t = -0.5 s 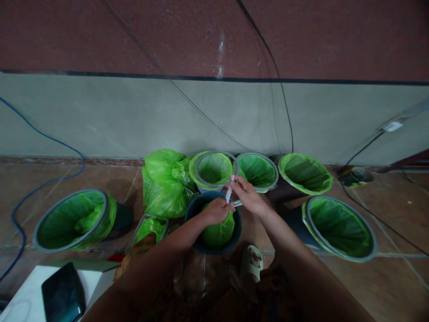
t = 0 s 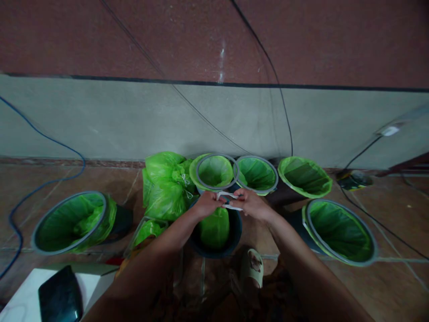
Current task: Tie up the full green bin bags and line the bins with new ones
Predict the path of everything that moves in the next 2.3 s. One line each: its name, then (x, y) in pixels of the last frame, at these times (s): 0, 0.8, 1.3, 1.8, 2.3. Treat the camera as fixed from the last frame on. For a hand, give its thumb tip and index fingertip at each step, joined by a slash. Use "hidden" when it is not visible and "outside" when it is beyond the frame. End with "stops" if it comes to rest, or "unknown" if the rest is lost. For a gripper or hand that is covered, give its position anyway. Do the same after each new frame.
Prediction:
left hand: (226, 202)/(226, 205) (223, 203)/(228, 199) (221, 200)/(224, 200) (214, 204)/(216, 206) (211, 210)/(209, 213)
right hand: (229, 199)/(234, 198) (222, 202)/(219, 200) (225, 197)/(225, 197) (226, 201)/(232, 212) (225, 212)/(233, 217)

